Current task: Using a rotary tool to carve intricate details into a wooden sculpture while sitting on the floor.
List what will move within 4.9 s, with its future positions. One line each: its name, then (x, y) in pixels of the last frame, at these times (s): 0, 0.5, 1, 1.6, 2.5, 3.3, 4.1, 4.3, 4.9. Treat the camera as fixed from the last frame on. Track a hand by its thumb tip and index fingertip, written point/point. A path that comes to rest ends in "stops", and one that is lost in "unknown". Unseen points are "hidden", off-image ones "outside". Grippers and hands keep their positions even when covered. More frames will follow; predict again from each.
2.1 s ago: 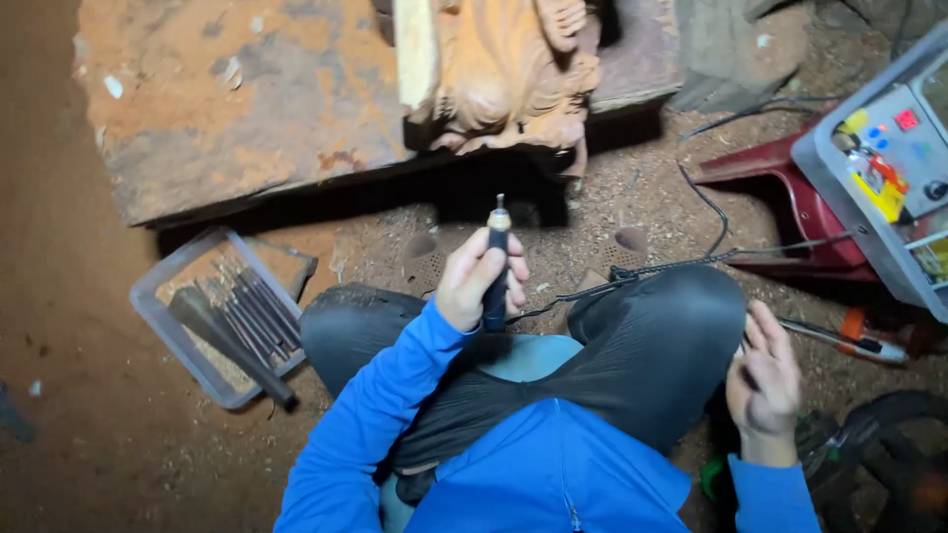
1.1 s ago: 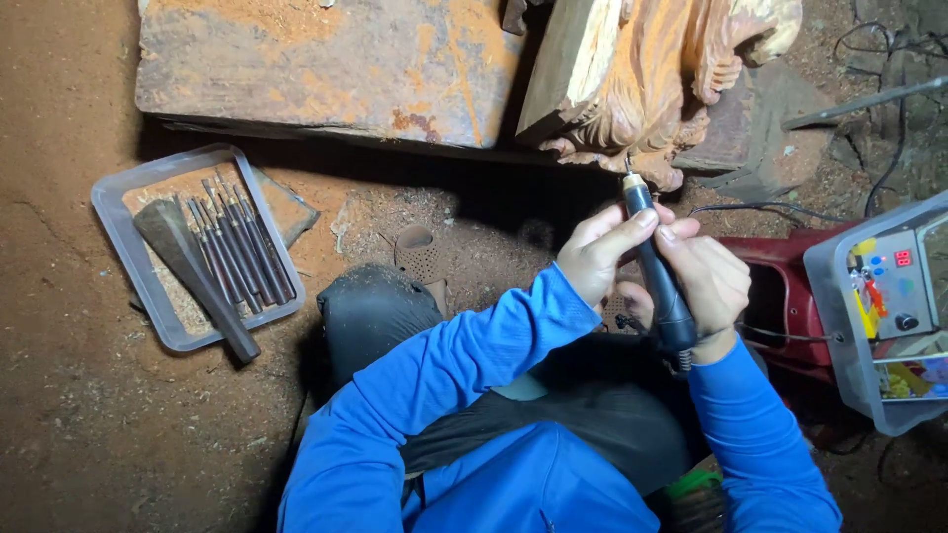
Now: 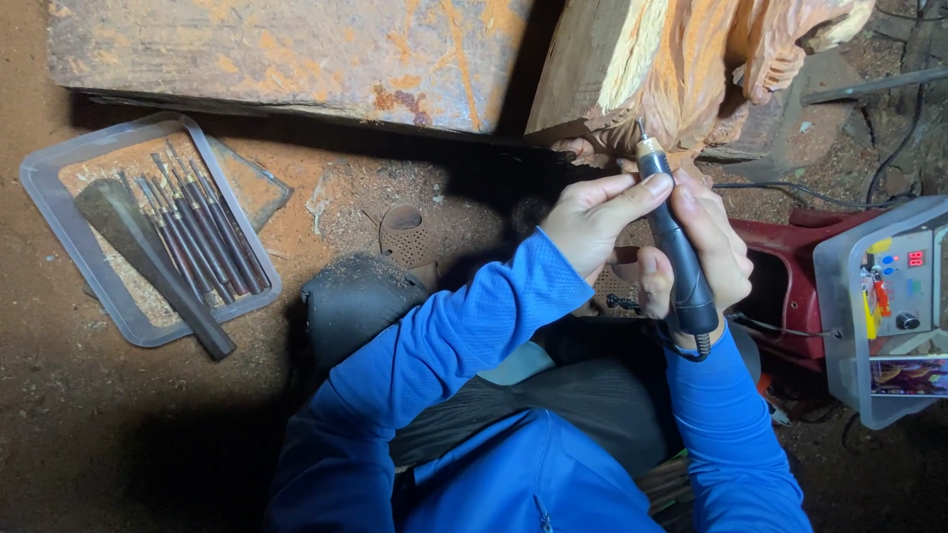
black rotary carving tool: (677, 241) (676, 249) (677, 255) (673, 251) (677, 261) (658, 258) (656, 260) (656, 260) (659, 272)
left hand: (670, 176)/(675, 183) (665, 183)/(670, 199) (665, 198)/(666, 215) (664, 189)/(669, 197) (663, 208)/(664, 223) (650, 189)/(658, 195) (649, 190)/(657, 197) (648, 196)/(656, 201) (644, 212)/(655, 216)
right hand: (643, 253)/(676, 191) (645, 259)/(676, 198) (647, 266)/(672, 208) (639, 259)/(670, 201) (649, 270)/(670, 212) (618, 265)/(656, 204) (619, 262)/(648, 204) (621, 261)/(649, 206) (626, 277)/(646, 222)

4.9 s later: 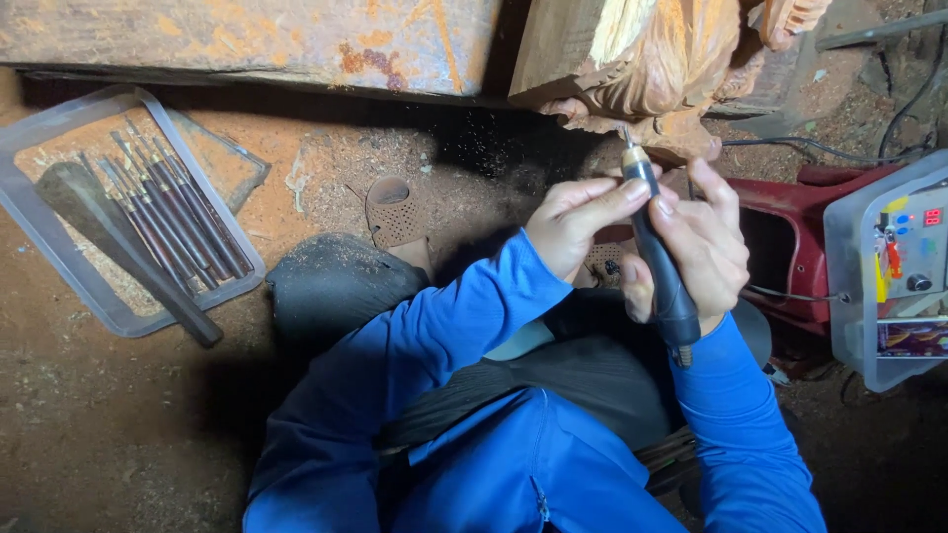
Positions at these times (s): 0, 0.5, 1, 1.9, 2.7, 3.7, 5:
black rotary carving tool: (661, 253) (666, 283) (706, 298) (690, 275) (678, 253) (685, 256) (677, 256)
left hand: (647, 185)/(658, 189) (557, 201)/(609, 200) (618, 195)/(680, 185) (658, 176)/(684, 202) (640, 171)/(686, 172) (651, 186)/(685, 178) (641, 185)/(672, 178)
right hand: (625, 260)/(649, 199) (651, 282)/(642, 224) (691, 288)/(704, 223) (644, 255)/(663, 197) (631, 213)/(657, 167) (641, 221)/(665, 175) (632, 224)/(657, 179)

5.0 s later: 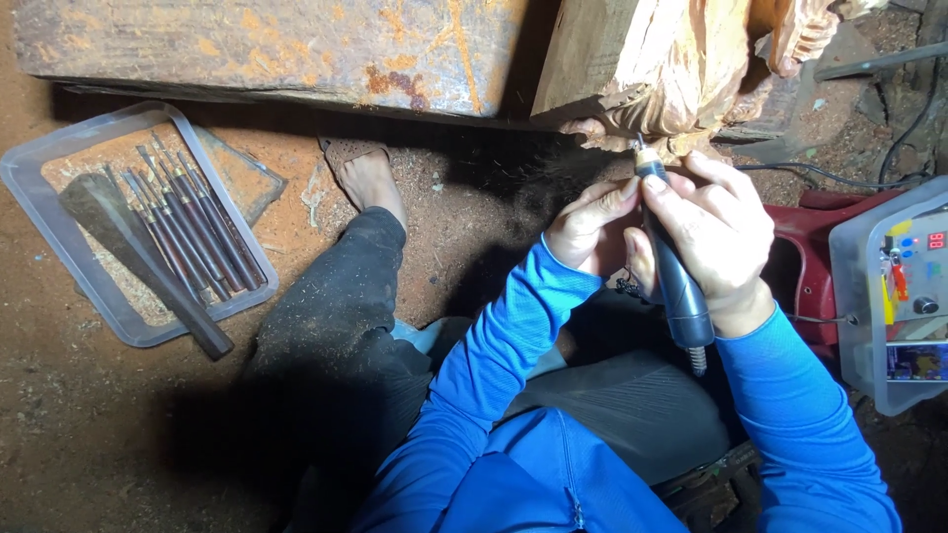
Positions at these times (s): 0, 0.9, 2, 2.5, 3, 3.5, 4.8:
black rotary carving tool: (671, 255) (680, 257) (683, 257) (702, 262) (704, 252) (699, 255) (707, 260)
left hand: (633, 188)/(663, 180) (639, 192)/(669, 191) (641, 193)/(671, 190) (656, 202)/(677, 210) (654, 190)/(678, 188) (649, 196)/(673, 190) (658, 202)/(680, 201)
right hand: (626, 224)/(648, 179) (635, 226)/(657, 181) (637, 227)/(661, 180) (655, 240)/(678, 191) (652, 228)/(678, 176) (649, 236)/(672, 182) (660, 235)/(682, 187)

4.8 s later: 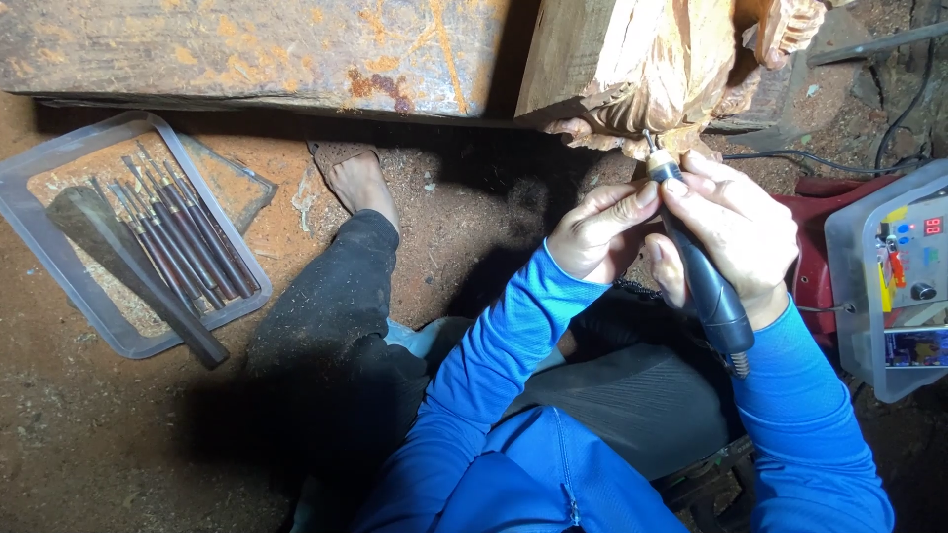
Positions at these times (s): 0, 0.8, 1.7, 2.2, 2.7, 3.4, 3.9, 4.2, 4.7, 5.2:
black rotary carving tool: (698, 256) (696, 264) (707, 265) (674, 254) (681, 254) (670, 250) stops
left hand: (648, 197)/(669, 196) (640, 204)/(667, 200) (655, 201)/(695, 191) (630, 188)/(646, 193) (635, 195)/(662, 193) (622, 187)/(649, 188) (621, 191)/(643, 189) (626, 185)/(652, 181) stops
right hand: (648, 232)/(669, 183) (645, 241)/(659, 189) (657, 241)/(671, 190) (621, 243)/(632, 185) (632, 234)/(646, 185) (615, 229)/(630, 174) (613, 229)/(629, 177) (614, 227)/(634, 174) stops

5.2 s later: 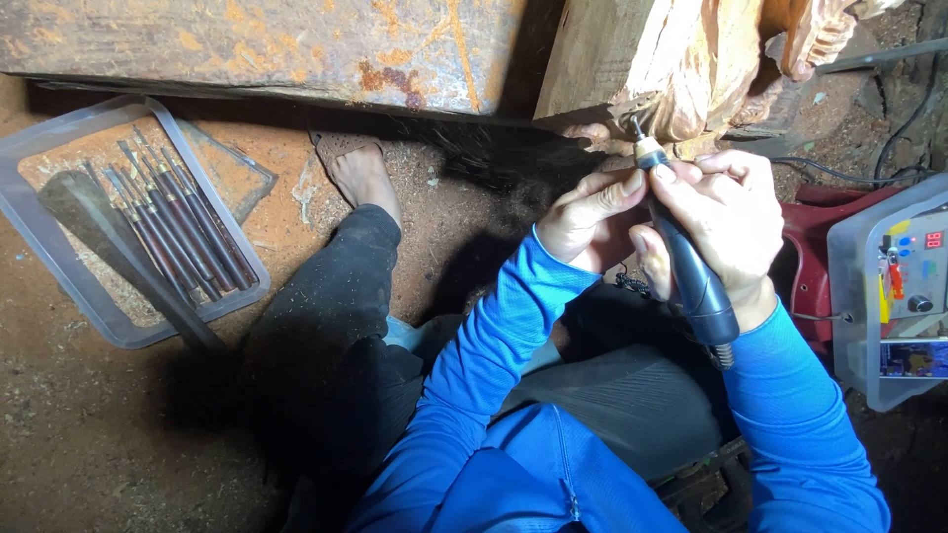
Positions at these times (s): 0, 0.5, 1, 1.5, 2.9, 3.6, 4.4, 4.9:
left hand: (637, 183)/(663, 171) (642, 182)/(669, 178) (634, 191)/(656, 189) (632, 193)/(654, 185) (640, 187)/(672, 179) (634, 192)/(670, 187) (634, 198)/(661, 195) (636, 195)/(661, 190)

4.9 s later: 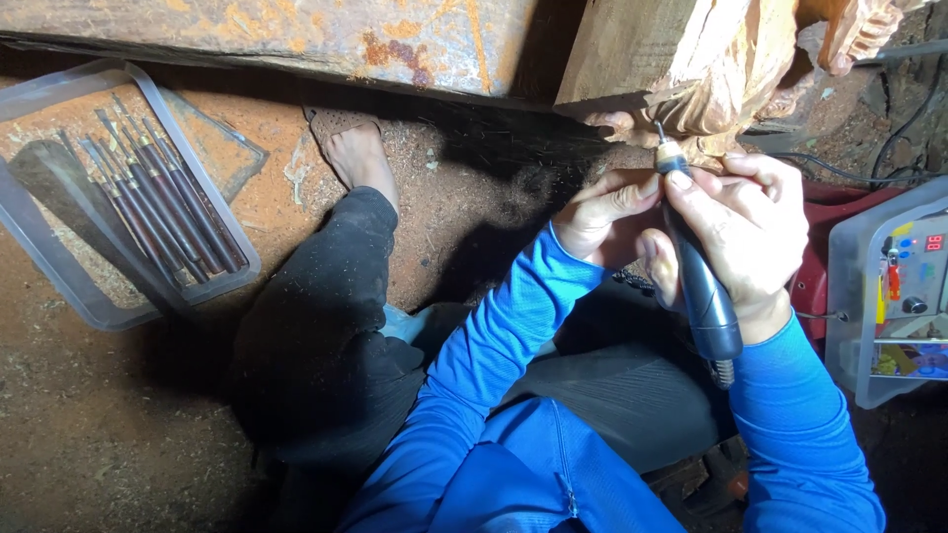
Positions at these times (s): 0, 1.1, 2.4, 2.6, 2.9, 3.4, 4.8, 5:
black rotary carving tool: (695, 256) (700, 260) (709, 249) (712, 247) (714, 248) (718, 259) stops
left hand: (651, 188)/(678, 183) (654, 192)/(683, 185) (665, 181)/(703, 174) (668, 180)/(702, 175) (673, 179)/(696, 185) (673, 192)/(702, 187) stops
right hand: (640, 225)/(667, 175) (644, 230)/(671, 178) (647, 222)/(682, 168) (652, 221)/(689, 168) (654, 225)/(696, 167) (661, 235)/(693, 177) stops

